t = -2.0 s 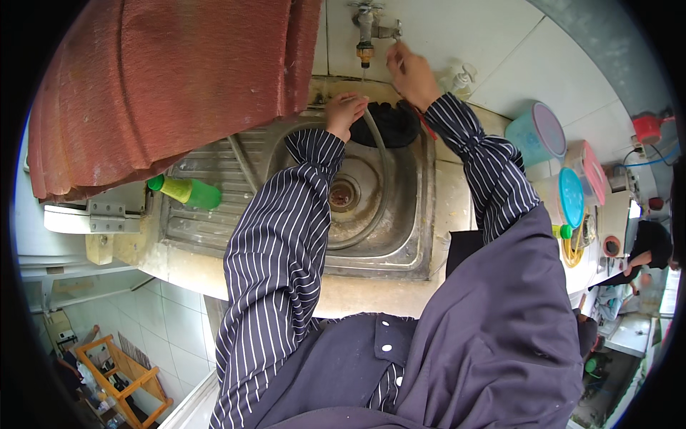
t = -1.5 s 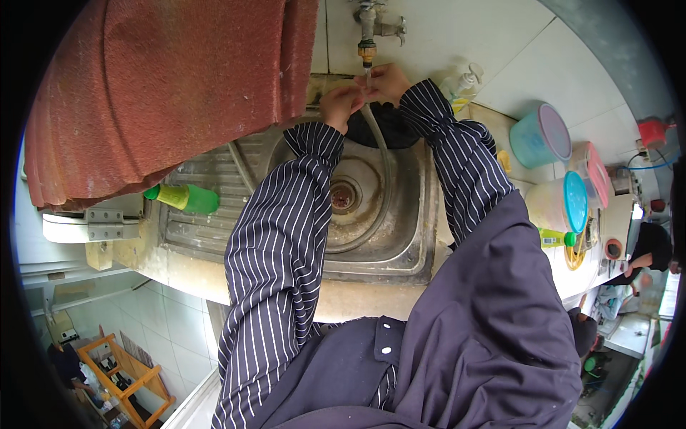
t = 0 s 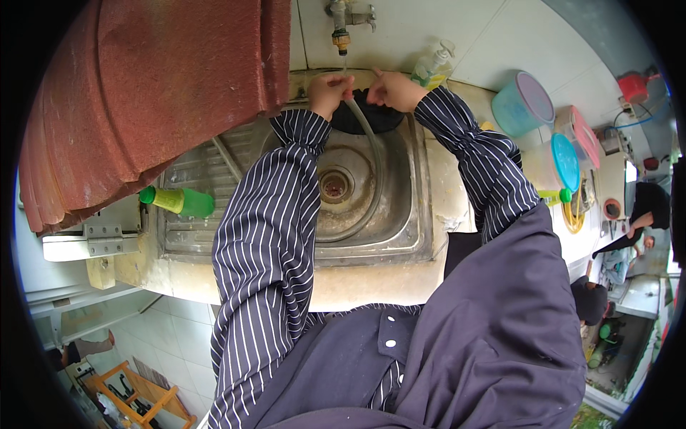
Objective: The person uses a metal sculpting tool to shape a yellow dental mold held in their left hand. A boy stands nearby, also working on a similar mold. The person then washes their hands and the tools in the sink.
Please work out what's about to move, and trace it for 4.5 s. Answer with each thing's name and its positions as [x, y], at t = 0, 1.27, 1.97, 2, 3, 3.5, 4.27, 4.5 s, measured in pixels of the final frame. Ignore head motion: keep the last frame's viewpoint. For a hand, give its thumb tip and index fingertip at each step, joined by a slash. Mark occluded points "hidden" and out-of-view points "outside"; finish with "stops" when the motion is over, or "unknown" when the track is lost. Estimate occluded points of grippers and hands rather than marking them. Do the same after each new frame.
grey flexible hose: [350, 233] [333, 237] [356, 234] [356, 234] [341, 237] [340, 237] [325, 229] [325, 229]
blue plastic spatula: hidden [503, 214] [429, 151] [426, 149] [322, 132] [317, 129] [337, 129] [342, 133]
translucent orange bowl: hidden [510, 232] [449, 157] [446, 153] [458, 150] stops
left hand: [352, 79]/[351, 80] [339, 82]/[340, 82] [433, 134]/[408, 149] [432, 136]/[408, 147] [305, 149]/[310, 159] [298, 152]/[305, 160] [334, 150]/[335, 156] [341, 152]/[339, 160]
right hand: [373, 94]/[369, 94] [526, 233]/[536, 230] [477, 168]/[467, 163] [473, 163]/[464, 158] [357, 111]/[360, 99] [337, 156]/[323, 153] [344, 100]/[340, 103] [343, 98]/[344, 105]

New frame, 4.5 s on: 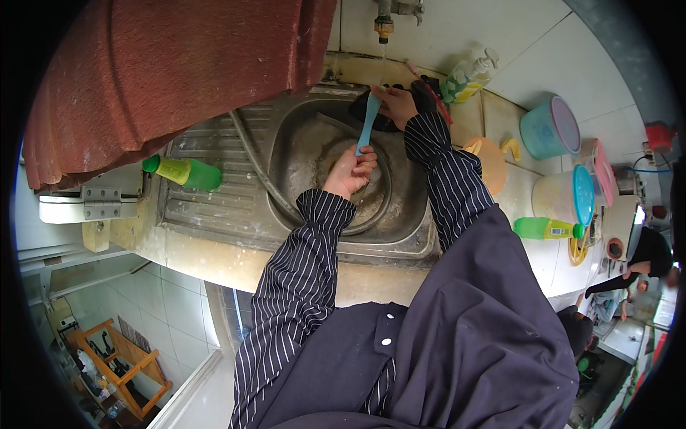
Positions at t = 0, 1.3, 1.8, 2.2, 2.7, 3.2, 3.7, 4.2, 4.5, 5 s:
blue plastic spatula: [368, 123] [365, 113] [342, 112] [337, 110] [264, 113] [262, 118] [267, 128] stops
translucent orange bowl: [487, 163] [487, 163] [482, 162] [478, 162] [473, 161] [417, 112] [389, 88] [383, 89] [384, 83] [386, 80]
left hand: [363, 142]/[360, 150] [363, 129]/[361, 136] [342, 130]/[341, 137] [331, 129]/[331, 138] [272, 126]/[262, 129] [272, 138]/[256, 131] [334, 129]/[331, 128] [361, 84]/[372, 90] [365, 81]/[366, 75] [362, 83]/[359, 74]
right hand: [374, 87]/[373, 93] [372, 76]/[369, 89] [366, 81]/[366, 83] [379, 91]/[373, 87] [460, 165]/[474, 155] [425, 139]/[418, 129] [395, 118]/[386, 106] [389, 123]/[385, 100] [391, 127]/[383, 103] [383, 113]/[370, 96]

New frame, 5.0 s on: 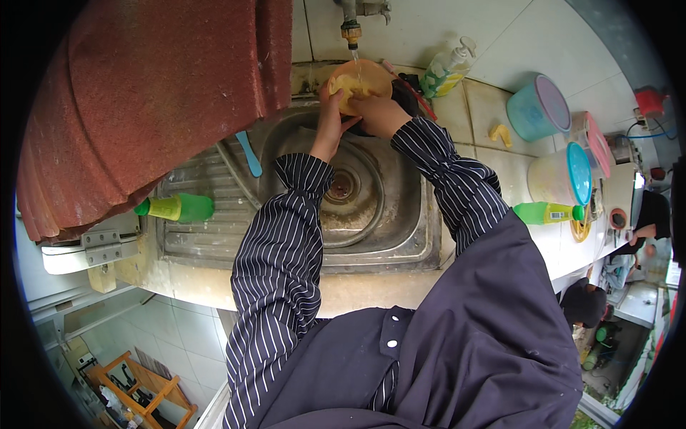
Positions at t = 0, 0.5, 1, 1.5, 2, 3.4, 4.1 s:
translucent orange bowl: [359, 87] [355, 115] [365, 113] [353, 89] [366, 83] [359, 92] [378, 122]
left hand: [335, 93]/[332, 83] [345, 119]/[344, 88] [350, 105]/[345, 92] [317, 90]/[346, 91] [335, 83]/[362, 84] [343, 102]/[344, 92] [354, 125]/[357, 101]
right hand: [363, 119]/[347, 104] [397, 99]/[391, 103] [386, 119]/[378, 117] [357, 105]/[354, 106] [366, 79]/[348, 71] [386, 95]/[380, 75] [404, 132]/[391, 105]

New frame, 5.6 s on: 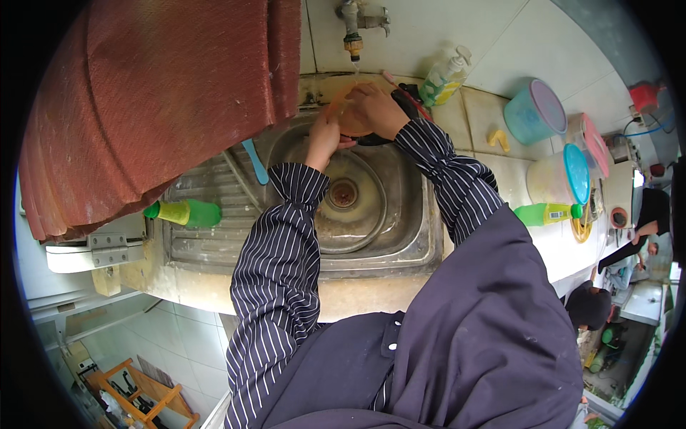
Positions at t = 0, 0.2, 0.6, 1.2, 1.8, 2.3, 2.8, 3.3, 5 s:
blue plastic spatula: [256, 162] [256, 162] [256, 162] [256, 162] [242, 145] [265, 149] [304, 145] [325, 146] [336, 120]
translucent orange bowl: [355, 109] [347, 112] [356, 105] [386, 122] [424, 161] [325, 103] [313, 96] stops
left hand: [331, 112]/[337, 104] [319, 110]/[327, 109] [324, 99]/[342, 102] [346, 129]/[348, 130] [270, 164]/[251, 145] [263, 159]/[260, 147] [289, 165]/[294, 156] [316, 163]/[322, 150] [328, 140]/[331, 140]
right hand: [354, 117]/[347, 108] [350, 144]/[343, 137] [375, 91]/[365, 87] [407, 114]/[401, 105] [459, 158]/[452, 152] [354, 100]/[349, 96] [352, 139]/[365, 141] outside [331, 94]/[333, 101]

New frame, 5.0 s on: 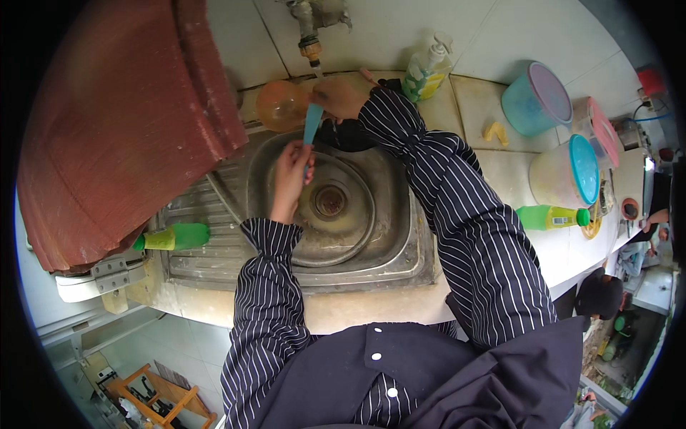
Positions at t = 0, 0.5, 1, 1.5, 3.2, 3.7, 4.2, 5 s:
blue plastic spatula: [311, 129] [250, 147] [206, 95] hidden hidden hidden hidden hidden
thin metal sculpting tool: hidden hidden hidden hidden [457, 258] [480, 233] [423, 234] [450, 243]
crumpled white tissue: hidden hidden hidden hidden [452, 238] [452, 238] [455, 240] [472, 207]
left hand: [307, 149]/[312, 148] [254, 154]/[251, 150] [204, 99]/[200, 95] [231, 130]/[227, 126] [432, 273]/[428, 268] [469, 260]/[467, 263] [422, 251]/[423, 259] [445, 263]/[437, 265]
right hand: [307, 99]/[311, 105] [319, 124]/[323, 111] [344, 146]/[348, 135] outside [456, 252]/[465, 256] [479, 239]/[477, 242] [469, 238]/[467, 232] [475, 218]/[471, 207]

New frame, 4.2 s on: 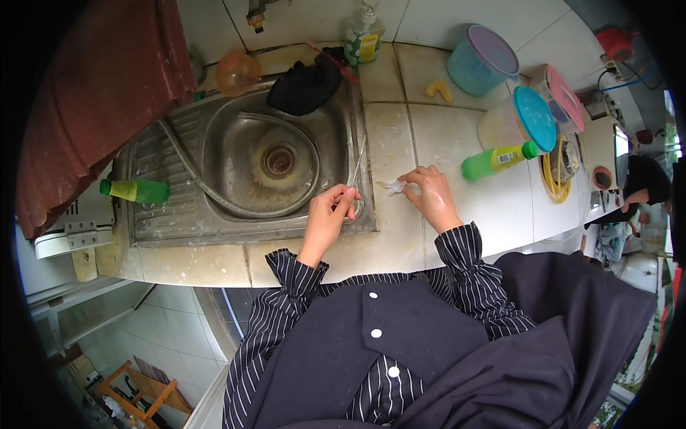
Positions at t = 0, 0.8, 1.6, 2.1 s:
thin metal sculpting tool: [355, 175] [379, 177] [413, 187] [373, 169]
crumpled white tissue: [396, 188] [397, 139] [442, 138] [448, 123]
left hand: [354, 190]/[358, 202] [376, 197]/[370, 202] [403, 212]/[392, 218] [367, 197]/[371, 210]
right hand: [410, 185]/[407, 179] [400, 148]/[398, 142] [446, 132]/[437, 137] [436, 122]/[447, 110]

